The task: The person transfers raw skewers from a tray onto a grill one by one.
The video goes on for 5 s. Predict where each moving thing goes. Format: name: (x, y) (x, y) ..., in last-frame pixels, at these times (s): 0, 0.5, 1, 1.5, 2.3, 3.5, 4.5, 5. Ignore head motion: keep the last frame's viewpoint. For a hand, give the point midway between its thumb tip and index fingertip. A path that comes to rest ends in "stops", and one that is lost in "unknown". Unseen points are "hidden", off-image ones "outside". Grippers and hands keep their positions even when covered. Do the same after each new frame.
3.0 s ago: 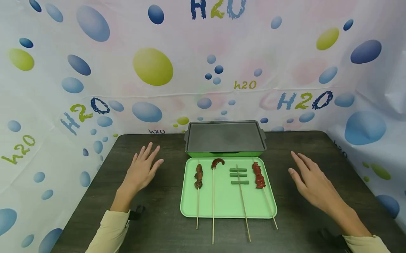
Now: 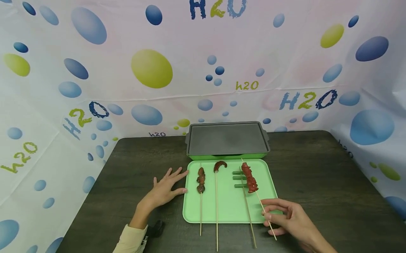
red meat skewer: (254, 188) (237, 178) (220, 167) (208, 149) (203, 144) stops
green vegetable skewer: (244, 195) (244, 195) (244, 195) (244, 195) (244, 195) (244, 195) (244, 195) (226, 199)
right hand: (262, 209) (241, 199) (223, 185) (210, 165) (204, 156) (215, 158) (251, 199) (245, 205)

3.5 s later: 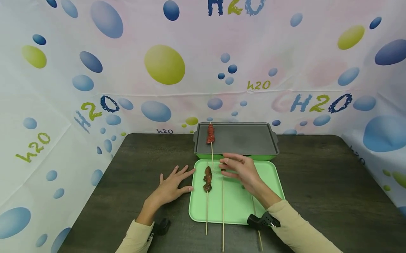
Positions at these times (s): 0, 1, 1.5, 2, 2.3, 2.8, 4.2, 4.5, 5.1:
green vegetable skewer: (252, 197) (252, 197) (250, 197) (250, 193) (250, 188) (248, 174) (227, 144) stops
right hand: (224, 158) (259, 201) (253, 206) (253, 202) (253, 196) (250, 187) (230, 156) stops

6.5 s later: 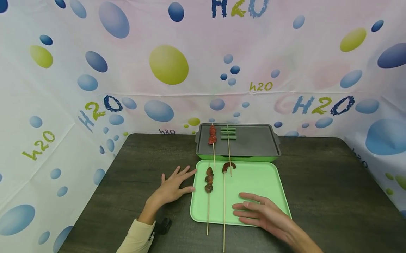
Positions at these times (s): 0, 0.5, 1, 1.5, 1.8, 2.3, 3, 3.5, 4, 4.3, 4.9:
curved dark red sausage skewer: (224, 202) (224, 202) (233, 204) (243, 201) (253, 199) (258, 184) (249, 159) (247, 154) stops
right hand: (241, 199) (226, 204) (230, 205) (241, 206) (251, 205) (256, 190) (250, 164) (248, 159) (248, 158) (250, 159) (258, 177)

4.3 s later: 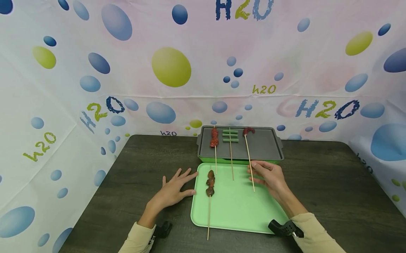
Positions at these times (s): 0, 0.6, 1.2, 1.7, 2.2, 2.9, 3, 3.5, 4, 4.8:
brown meat skewer: (210, 194) (210, 194) (210, 194) (210, 194) (210, 194) (214, 195) (215, 195) (225, 192) (236, 184) (265, 167)
right hand: (252, 163) (261, 181) (246, 215) (227, 217) (215, 216) (215, 218) (217, 218) (227, 222) (240, 215) (270, 194)

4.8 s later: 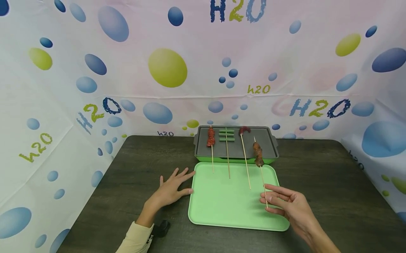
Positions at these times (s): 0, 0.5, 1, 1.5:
brown meat skewer: (260, 165) (264, 148) stops
right hand: (265, 191) (268, 170) (269, 164) (269, 165)

